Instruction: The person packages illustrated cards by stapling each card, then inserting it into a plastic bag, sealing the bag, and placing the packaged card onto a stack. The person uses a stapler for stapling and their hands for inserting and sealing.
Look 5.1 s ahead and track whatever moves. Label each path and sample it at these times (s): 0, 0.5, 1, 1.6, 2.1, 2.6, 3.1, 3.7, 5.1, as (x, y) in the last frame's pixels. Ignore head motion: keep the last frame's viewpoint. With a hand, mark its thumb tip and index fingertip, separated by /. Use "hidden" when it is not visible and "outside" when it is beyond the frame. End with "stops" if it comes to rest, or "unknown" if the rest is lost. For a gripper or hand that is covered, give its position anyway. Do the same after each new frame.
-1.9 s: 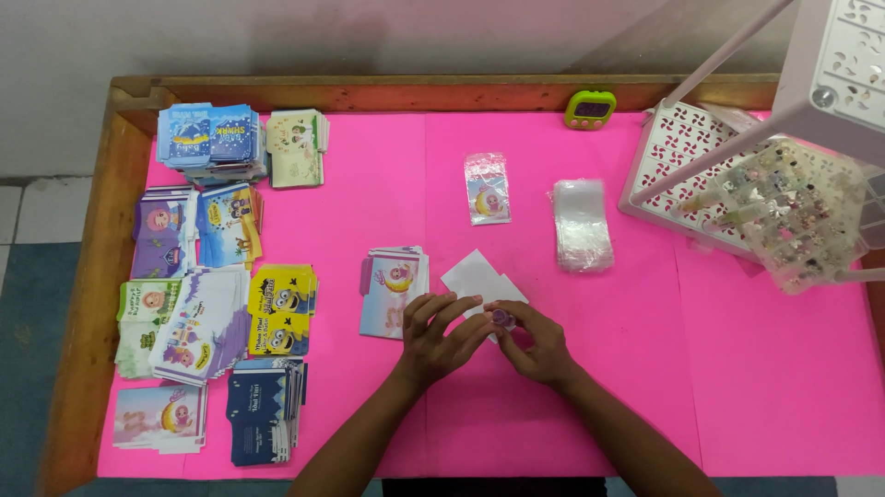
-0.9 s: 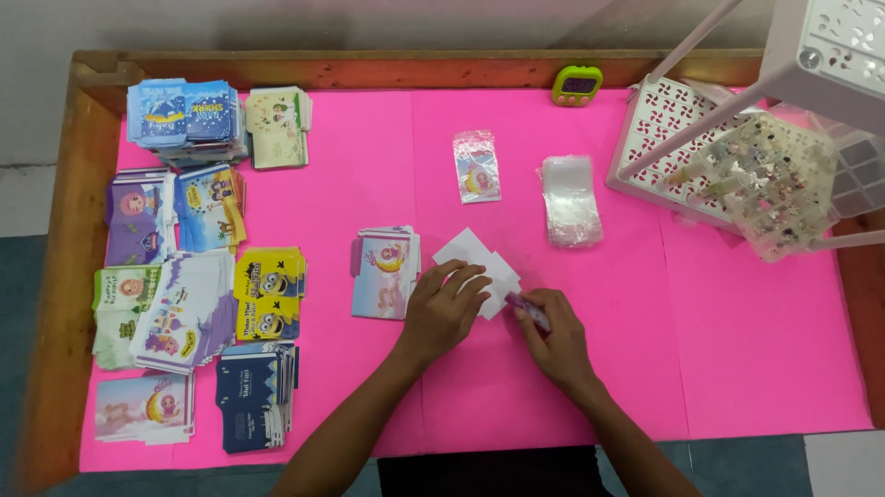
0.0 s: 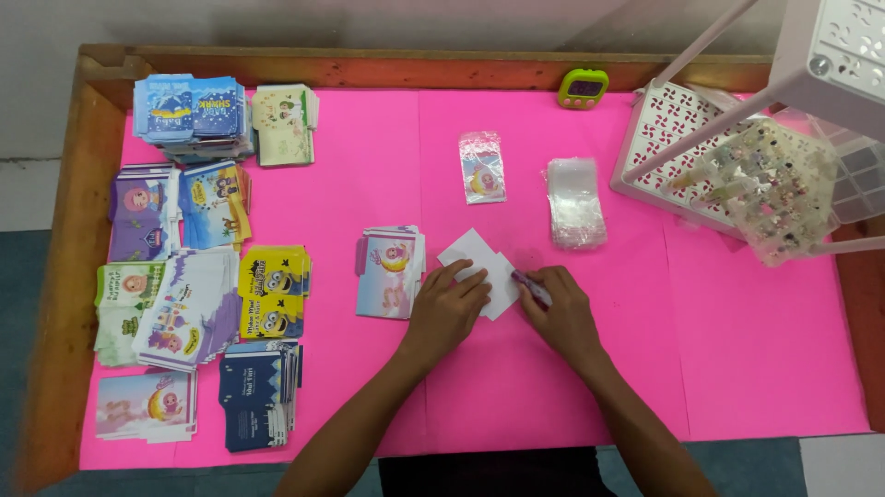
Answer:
purple glue stick: (531, 287) (523, 278) (532, 297) (513, 326) (516, 267) (517, 270) (512, 327) (530, 299) (534, 302)
left hand: (488, 293)/(489, 285) (495, 311)/(488, 286) (485, 295)/(488, 287) stops
right hand: (522, 288)/(530, 278) (513, 278)/(522, 270) (524, 299)/(532, 289) (501, 326)/(510, 316) (506, 267)/(515, 259) (506, 270)/(514, 262) (502, 330)/(507, 320) (520, 301)/(530, 290) (525, 303)/(533, 294)

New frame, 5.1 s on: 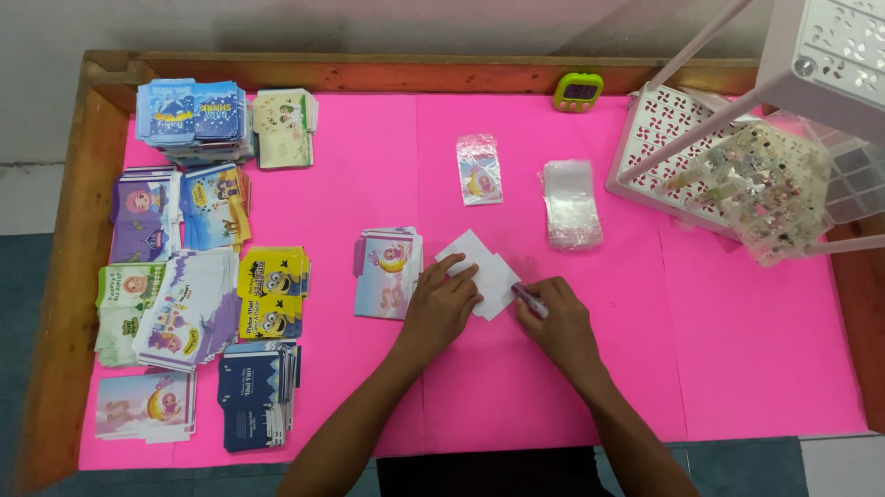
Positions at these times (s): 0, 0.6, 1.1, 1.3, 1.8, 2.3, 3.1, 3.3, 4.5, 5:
purple glue stick: (530, 301) (516, 276) (510, 267) (508, 270) (508, 269) (505, 327) (517, 280) (508, 272) (515, 279) (515, 301)
left hand: (483, 295)/(473, 294) (484, 295)/(472, 296) (485, 293)/(472, 296) (487, 289)/(471, 294) (489, 290)/(484, 260) (487, 294)/(482, 268) (487, 294)/(485, 270) (488, 294)/(485, 263) (488, 293)/(481, 268) (483, 290)/(476, 269)
right hand: (521, 302)/(528, 293) (503, 280)/(513, 268) (498, 270)/(509, 259) (499, 273)/(508, 261) (499, 272)/(508, 260) (496, 329)/(501, 319) (504, 281)/(514, 270) (496, 273)/(505, 263) (503, 280)/(514, 270) (508, 303)/(513, 293)

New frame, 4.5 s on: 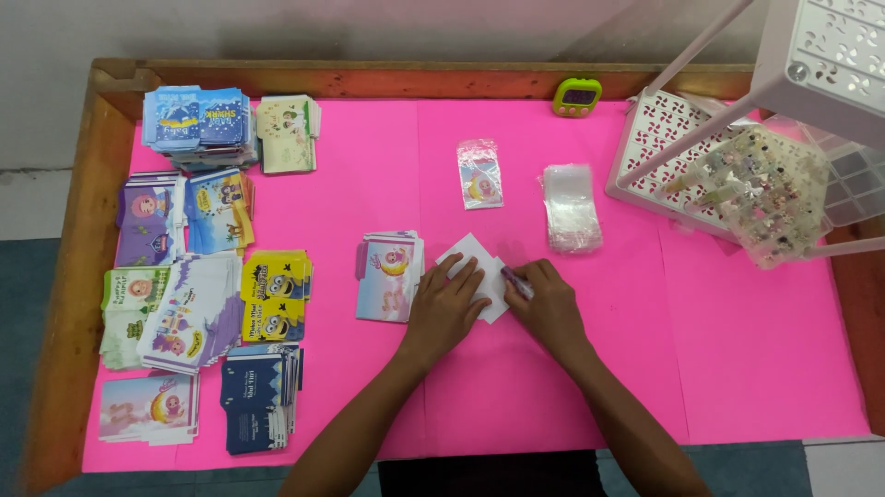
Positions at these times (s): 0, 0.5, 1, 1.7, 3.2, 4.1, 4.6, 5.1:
purple glue stick: (517, 283) (517, 305) (510, 328) (515, 280) (523, 289) (523, 310) (516, 327) (616, 259)
left hand: (490, 297)/(483, 272) (485, 295)/(478, 274) (484, 295)/(478, 250) (486, 296)/(480, 274) (485, 295)/(485, 270) (485, 296)/(482, 276) (485, 295)/(483, 279) (500, 318)/(489, 284)
right hand: (505, 284)/(515, 275) (510, 307)/(515, 297) (500, 331)/(506, 321) (505, 282)/(515, 272) (509, 289)/(522, 279) (514, 313)/(522, 302) (505, 328)/(513, 318) (610, 262)/(634, 245)

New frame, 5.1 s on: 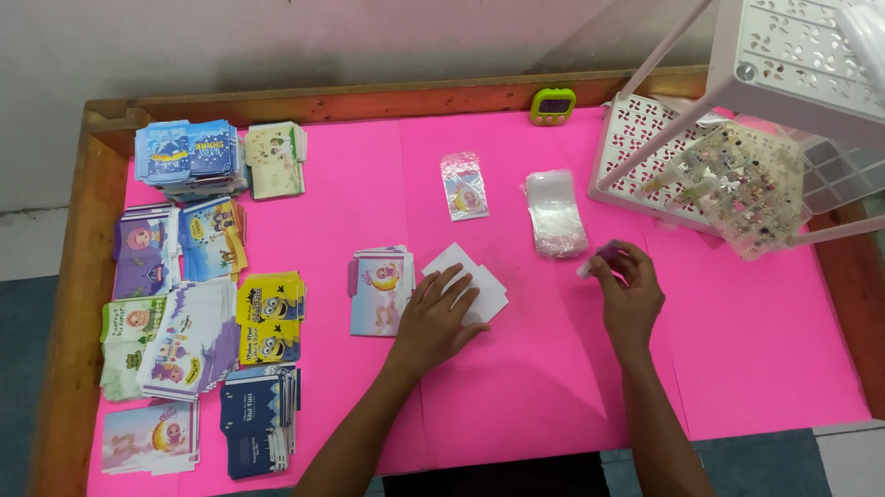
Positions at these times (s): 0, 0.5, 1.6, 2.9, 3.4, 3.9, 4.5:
left hand: (489, 324)/(477, 291) (487, 334)/(487, 294) (467, 322)/(480, 316) (470, 326)/(481, 321) (465, 326)/(479, 324) (459, 329)/(477, 317) (458, 332)/(478, 310)
right hand: (593, 262)/(615, 245) (595, 254)/(624, 237) (496, 308)/(501, 301) (498, 312)/(505, 296) (506, 308)/(509, 295) (489, 328)/(498, 342) (483, 327)/(495, 336)

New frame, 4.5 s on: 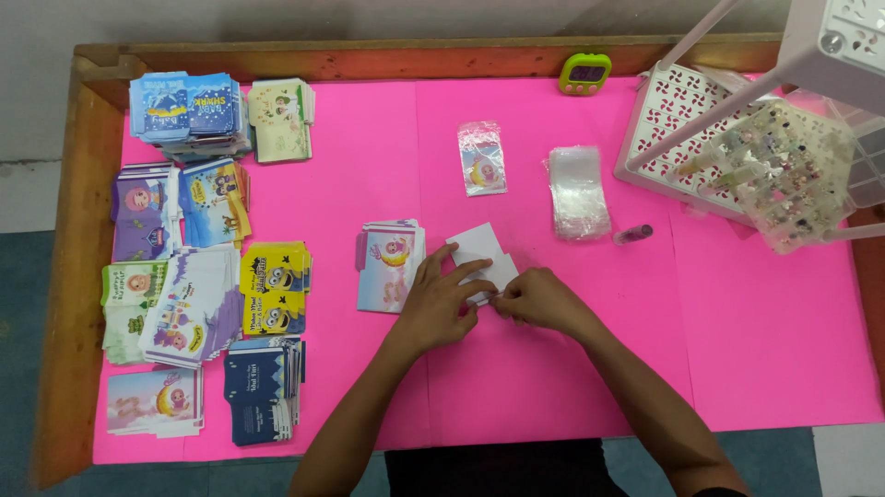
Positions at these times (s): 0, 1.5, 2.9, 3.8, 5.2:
white-backed paper card: (481, 261) (485, 263) (484, 281) (478, 280) (473, 277)
left hand: (470, 312)/(491, 291) (469, 306)/(492, 285) (495, 270)/(504, 257) (487, 272)/(498, 262) (479, 275)/(491, 261)
right hand: (496, 308)/(507, 318) (539, 291)/(545, 303) (511, 278)/(514, 261) (526, 282)/(508, 269) (494, 255)/(505, 272)

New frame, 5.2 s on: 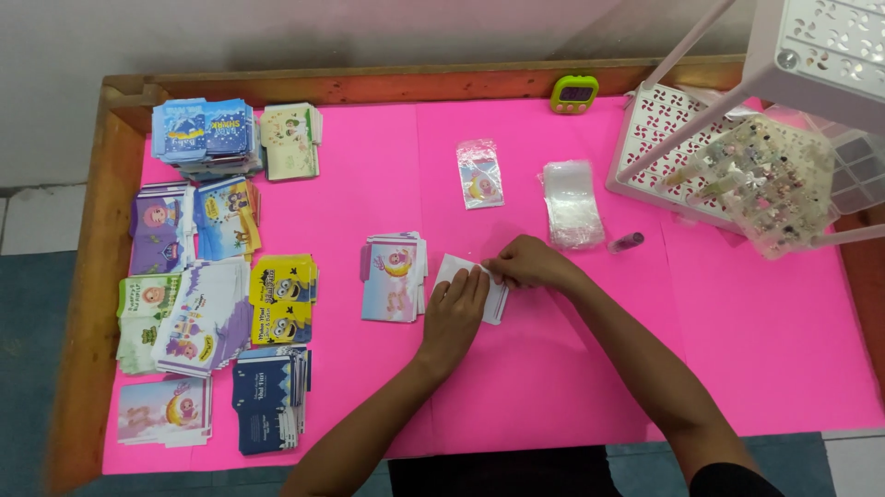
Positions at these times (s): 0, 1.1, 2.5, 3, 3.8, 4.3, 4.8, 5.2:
white-backed paper card: (472, 289) (474, 285) (473, 285) (484, 245) (517, 237) (517, 236) (503, 230) (518, 240)
left hand: (477, 286)/(489, 272) (479, 284)/(490, 270) (475, 283)/(490, 269) (490, 283)/(499, 265) (495, 272)/(494, 272) (491, 273)/(488, 273) (474, 266)/(471, 267) (492, 274)/(481, 252)
right hand: (492, 266)/(503, 284) (519, 268)/(531, 282) (506, 287)/(510, 273) (508, 266)/(512, 256) (491, 273)/(494, 272) (512, 265)/(502, 278) (555, 247)/(526, 250) (536, 258)/(527, 239)

